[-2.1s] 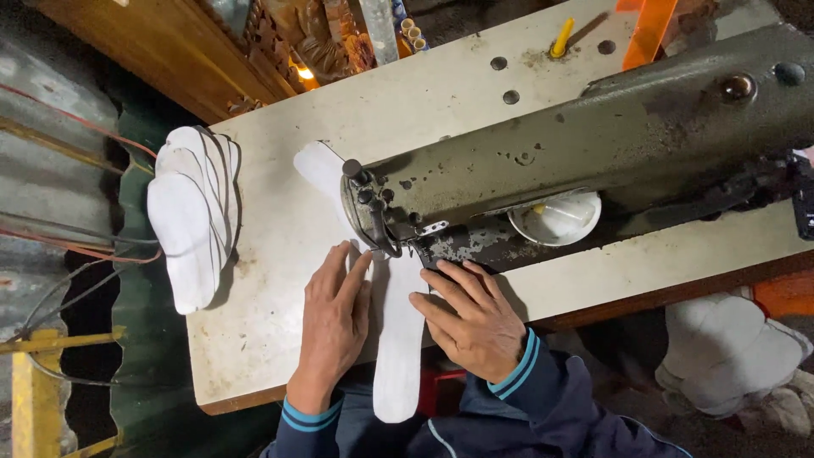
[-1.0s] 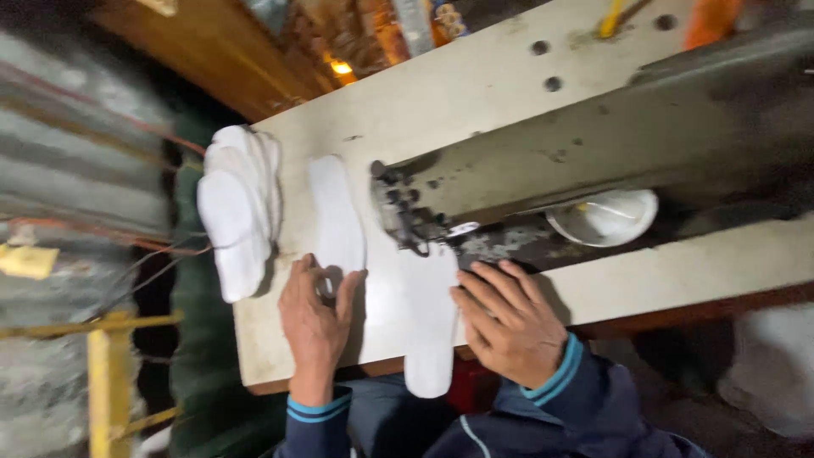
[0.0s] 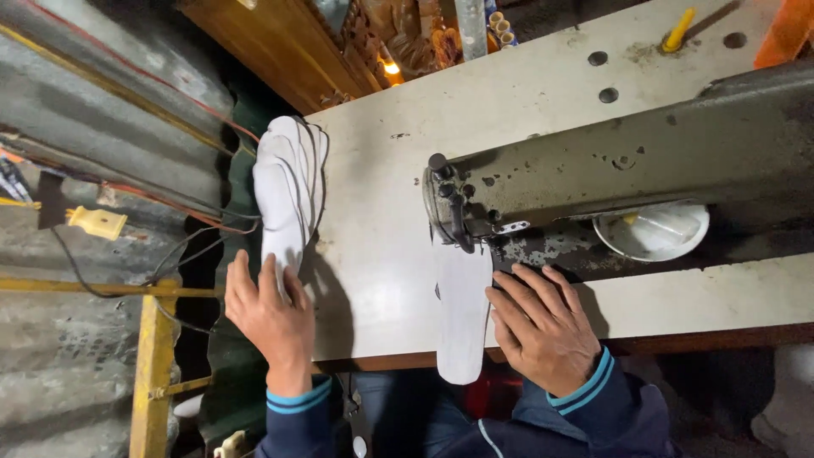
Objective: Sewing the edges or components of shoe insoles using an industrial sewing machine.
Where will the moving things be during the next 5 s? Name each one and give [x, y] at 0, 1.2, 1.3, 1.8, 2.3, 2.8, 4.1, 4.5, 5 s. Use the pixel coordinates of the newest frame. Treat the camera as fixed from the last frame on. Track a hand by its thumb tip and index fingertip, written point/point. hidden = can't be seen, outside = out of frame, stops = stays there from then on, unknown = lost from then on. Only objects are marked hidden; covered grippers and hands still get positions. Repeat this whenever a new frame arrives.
white shoe insole: [463, 296] [463, 288] [465, 288] [456, 279] [469, 273] [468, 267] [471, 252] [473, 248] [466, 237]
left hand: [283, 268]/[272, 257] [463, 369]/[455, 318] [464, 368]/[454, 320] [448, 321]/[445, 316] [473, 349]/[466, 316] [479, 343]/[471, 300] [481, 319]/[455, 260] [480, 312]/[451, 250] [479, 303]/[445, 246]
right hand: [495, 310]/[488, 289] [497, 309]/[493, 279] stops

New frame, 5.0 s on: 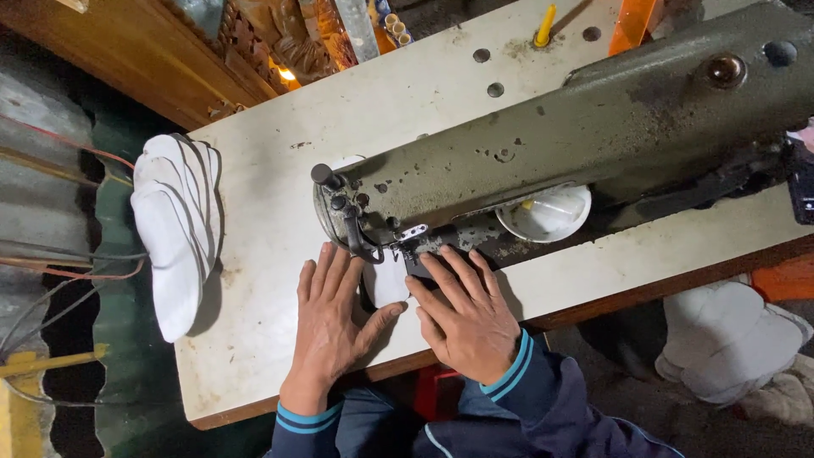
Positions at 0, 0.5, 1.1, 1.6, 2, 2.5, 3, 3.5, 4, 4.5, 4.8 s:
white shoe insole: [376, 246] [374, 236] [363, 220] [360, 211] [356, 211] [334, 234] [325, 260] [339, 300] [362, 315] [381, 319] [383, 315]
left hand: [399, 311]/[358, 258] [397, 301]/[362, 260] [351, 255]/[356, 230] [346, 242]/[351, 203] [336, 240]/[338, 196] [339, 262]/[324, 235] [333, 298]/[307, 262] [339, 349]/[319, 315] [393, 404]/[366, 359] [403, 406]/[389, 370] [408, 399]/[390, 365]
right hand: [419, 308]/[408, 281] [420, 307]/[407, 274] [421, 307]/[403, 275] [409, 307]/[398, 272] [396, 317]/[399, 269] [397, 320]/[400, 271] [397, 321]/[404, 275] [397, 322]/[404, 278] [399, 320]/[405, 282] [409, 312]/[405, 282] [411, 311]/[405, 283]

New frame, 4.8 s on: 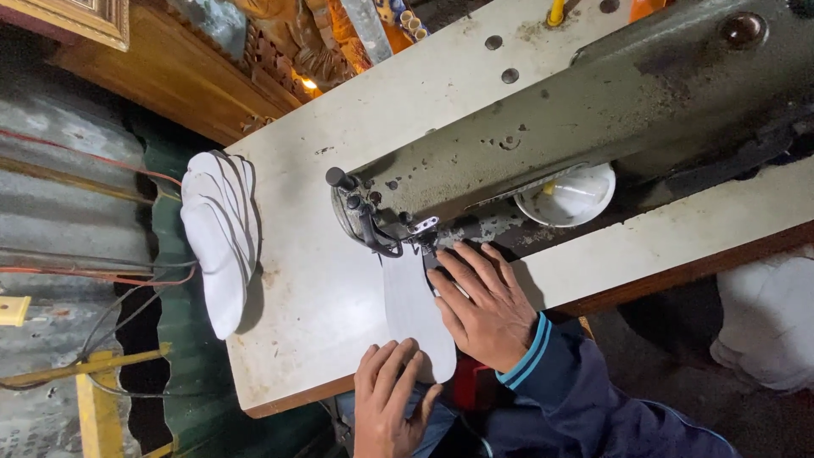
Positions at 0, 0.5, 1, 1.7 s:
white shoe insole: [412, 305] [415, 296] [417, 288] [411, 278]
left hand: [441, 386]/[422, 353] [435, 368]/[430, 349] [445, 360]/[439, 340] [426, 347]/[422, 324]

